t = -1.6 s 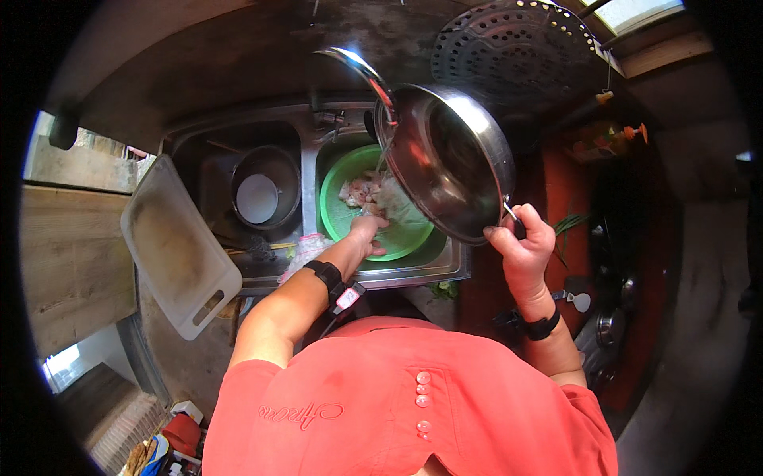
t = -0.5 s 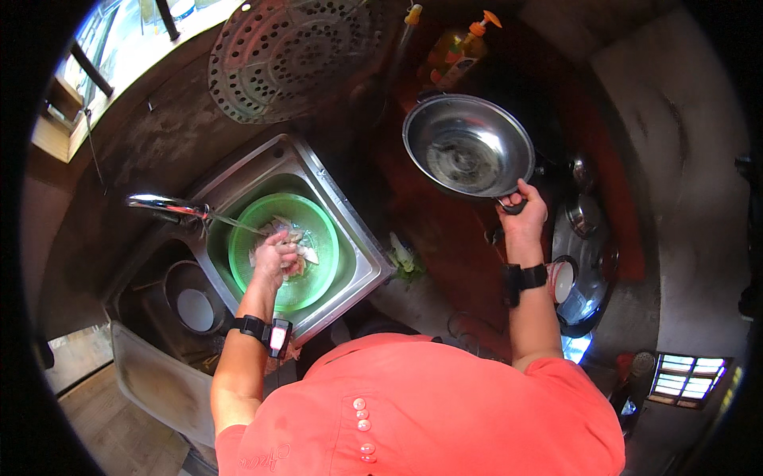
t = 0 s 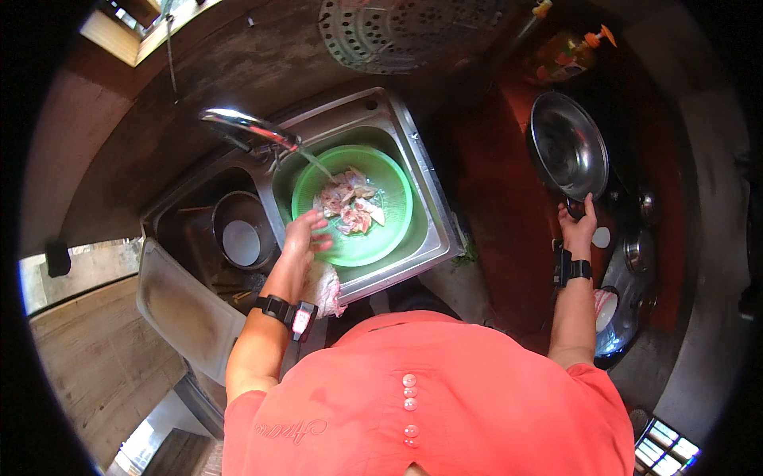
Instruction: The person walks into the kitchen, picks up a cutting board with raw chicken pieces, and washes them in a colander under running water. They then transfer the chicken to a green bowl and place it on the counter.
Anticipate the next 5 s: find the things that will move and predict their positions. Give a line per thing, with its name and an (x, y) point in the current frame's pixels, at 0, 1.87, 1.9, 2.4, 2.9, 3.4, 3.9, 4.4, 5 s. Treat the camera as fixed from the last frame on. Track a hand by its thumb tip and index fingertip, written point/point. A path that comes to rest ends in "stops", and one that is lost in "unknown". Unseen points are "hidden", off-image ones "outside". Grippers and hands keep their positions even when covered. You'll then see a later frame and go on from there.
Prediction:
green colander with chicken pieces: (352, 205) (387, 190) (389, 191) (385, 202) (360, 206) (354, 207) (345, 204) (417, 169) (579, 140)
steel cleaver: hidden (567, 241) (567, 241) (567, 241) (567, 241) (567, 241) (574, 238) (569, 152) hidden
left hand: (318, 210)/(318, 209) (281, 156)/(290, 151) (284, 165)/(292, 159) (304, 256)/(309, 250) (295, 249)/(303, 248) (307, 253)/(307, 234) (299, 247)/(300, 229) (356, 210)/(363, 190) (539, 148)/(533, 143)
right hand: (590, 195)/(582, 203) (453, 214)/(450, 190) (455, 214)/(452, 190) (454, 221)/(448, 193) (417, 227)/(417, 215) (521, 223)/(527, 229) (570, 237)/(576, 233) (575, 181)/(577, 173) (604, 194)/(604, 185)

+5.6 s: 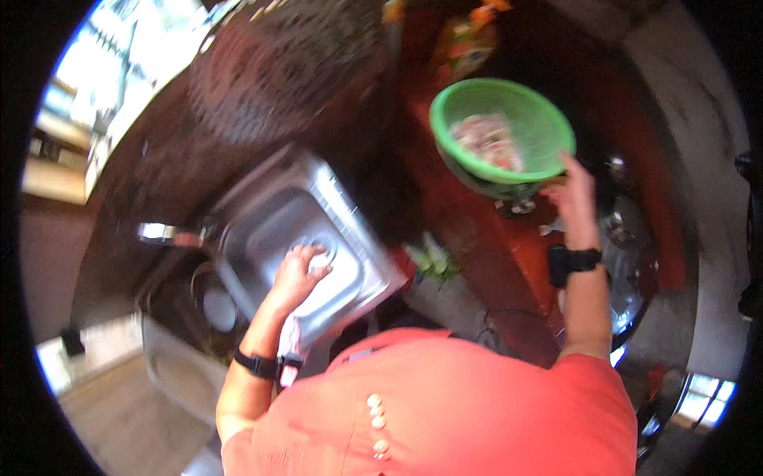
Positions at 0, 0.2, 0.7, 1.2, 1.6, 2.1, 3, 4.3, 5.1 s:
white and pink dishcloth: (290, 342) (290, 340) (279, 337) (274, 349) (111, 296) (123, 213) (119, 244) hidden hidden
left hand: (327, 269)/(320, 255) (287, 320)/(279, 330) (285, 350)/(262, 342) (266, 339)/(265, 331) (156, 352)/(145, 344) (221, 368)/(214, 357) (362, 400)/(372, 390) (493, 473)/(489, 474) outside
right hand: (562, 153)/(554, 163) (576, 181)/(575, 178) (394, 288)/(391, 274) (274, 339)/(260, 316) (111, 246)/(110, 234) (139, 227)/(135, 207) (388, 260)/(360, 265) outside outside

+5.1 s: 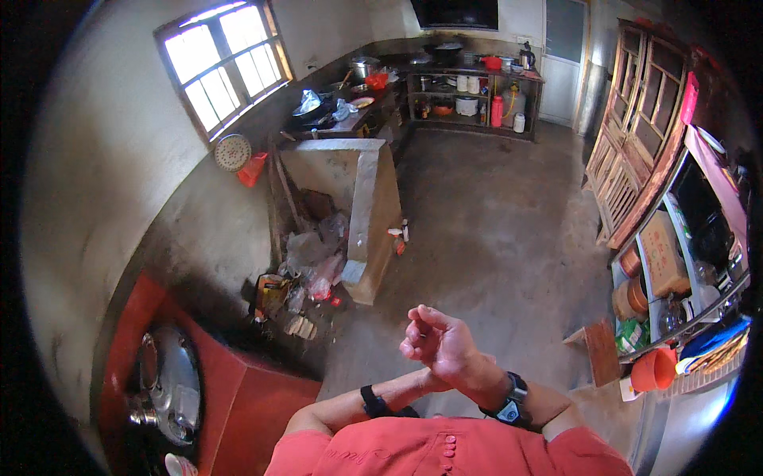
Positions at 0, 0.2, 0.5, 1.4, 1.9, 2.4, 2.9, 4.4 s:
fish in clear plastic bag: hidden hidden hidden (389, 78) (389, 78) (389, 78) (389, 78) (410, 103)
left hand: (465, 370)/(481, 365) (489, 325)/(504, 322) (471, 240)/(475, 241) (417, 155)/(417, 153) (405, 127)/(404, 126) (398, 103)/(392, 109) (388, 89)/(381, 95) (403, 90)/(400, 94)
right hand: (424, 306)/(413, 316) (442, 250)/(432, 258) (505, 188)/(503, 191) (548, 183)/(549, 185) (513, 158)/(517, 162) (476, 122)/(479, 125) (400, 84)/(396, 75) (394, 80)/(389, 81)

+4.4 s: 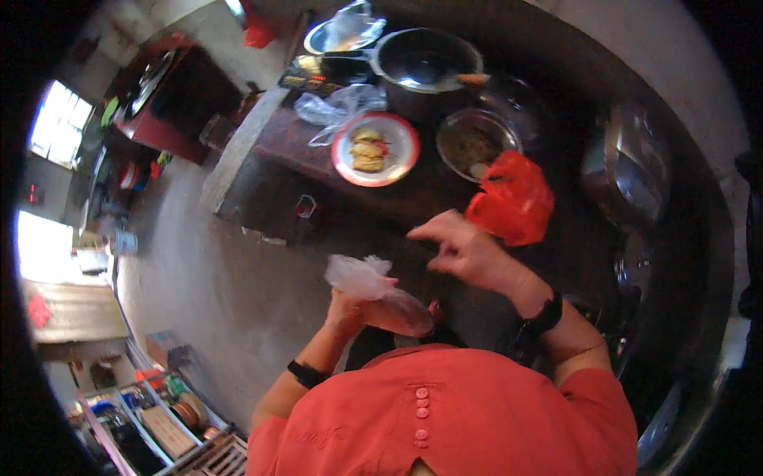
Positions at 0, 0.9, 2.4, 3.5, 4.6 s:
fish in clear plastic bag: (379, 297) (181, 290) (107, 268) (109, 197) (91, 202)
left hand: (374, 287)/(377, 273) (162, 298)/(167, 289) (96, 265)/(100, 260) (93, 212)/(98, 211) (85, 204)/(90, 199)
right hand: (437, 264)/(428, 239) (322, 246)/(326, 238) (101, 250)/(105, 254) (98, 192)/(100, 195) (90, 184)/(93, 183)

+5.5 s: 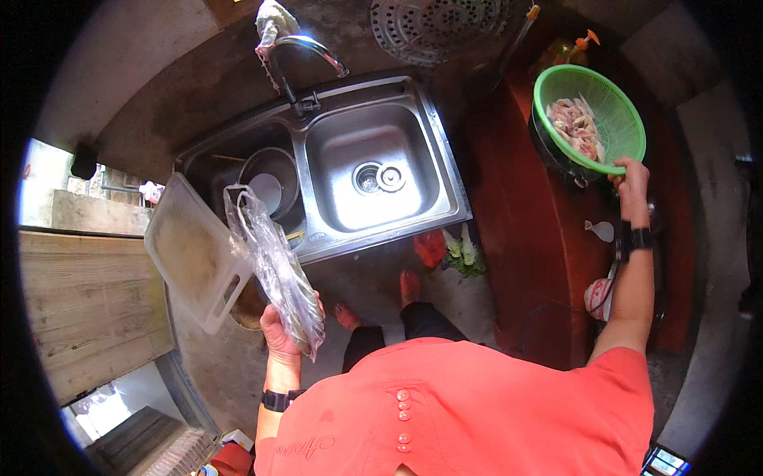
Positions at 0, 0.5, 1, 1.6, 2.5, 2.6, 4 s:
steel pot with black handles: (558, 157) (558, 157) (558, 157) (558, 157) (564, 133) (563, 131) outside
green colander with chicken pieces: (589, 119) (376, 177) (370, 170) (370, 170) (370, 170) (370, 170) hidden
steel cleaver: hidden (569, 153) (574, 142) (501, 142) (392, 196) (392, 196) hidden
fish in clear plastic bag: (278, 274) (272, 280) (280, 272) (288, 283) (311, 288) (310, 290) outside
left hand: (268, 303)/(306, 288) (259, 313)/(293, 293) (275, 304)/(299, 289) (285, 312)/(306, 298) (323, 324)/(328, 301) (323, 327)/(329, 302) outside
right hand: (615, 158)/(617, 159) (418, 186)/(422, 181) (573, 155)/(581, 149) (525, 189)/(528, 167) (576, 161)/(565, 160) (577, 161)/(567, 161) (281, 471)/(278, 470)

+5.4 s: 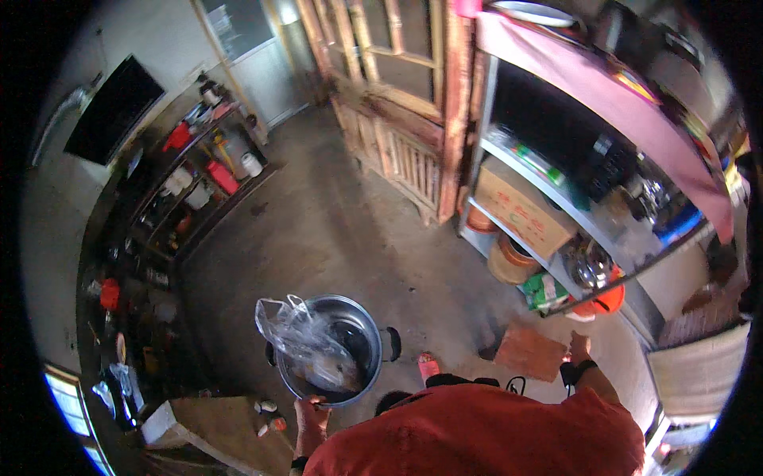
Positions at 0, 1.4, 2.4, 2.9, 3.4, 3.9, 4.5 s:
steel pot with black handles: (328, 350) (272, 163) (274, 142) (275, 139) (282, 141) (282, 144) (289, 142)
fish in clear plastic bag: (312, 349) (261, 168) (270, 142) (272, 139) (279, 142) (278, 144) (283, 139)
wooden drawer: (364, 105) (364, 105) (361, 105) (345, 117) (336, 107) stops
left hand: (318, 396)/(318, 398) (254, 186)/(254, 184) (249, 152)/(251, 152) (250, 149)/(258, 150) (254, 152)/(256, 153) (254, 154)/(257, 153) (260, 147)/(265, 147)
right hand: (570, 328)/(569, 337) (379, 98)/(381, 97) (361, 105)/(361, 108) (341, 122)/(342, 123) (362, 105)/(365, 103) (368, 104)/(373, 101) (350, 110)/(351, 109)

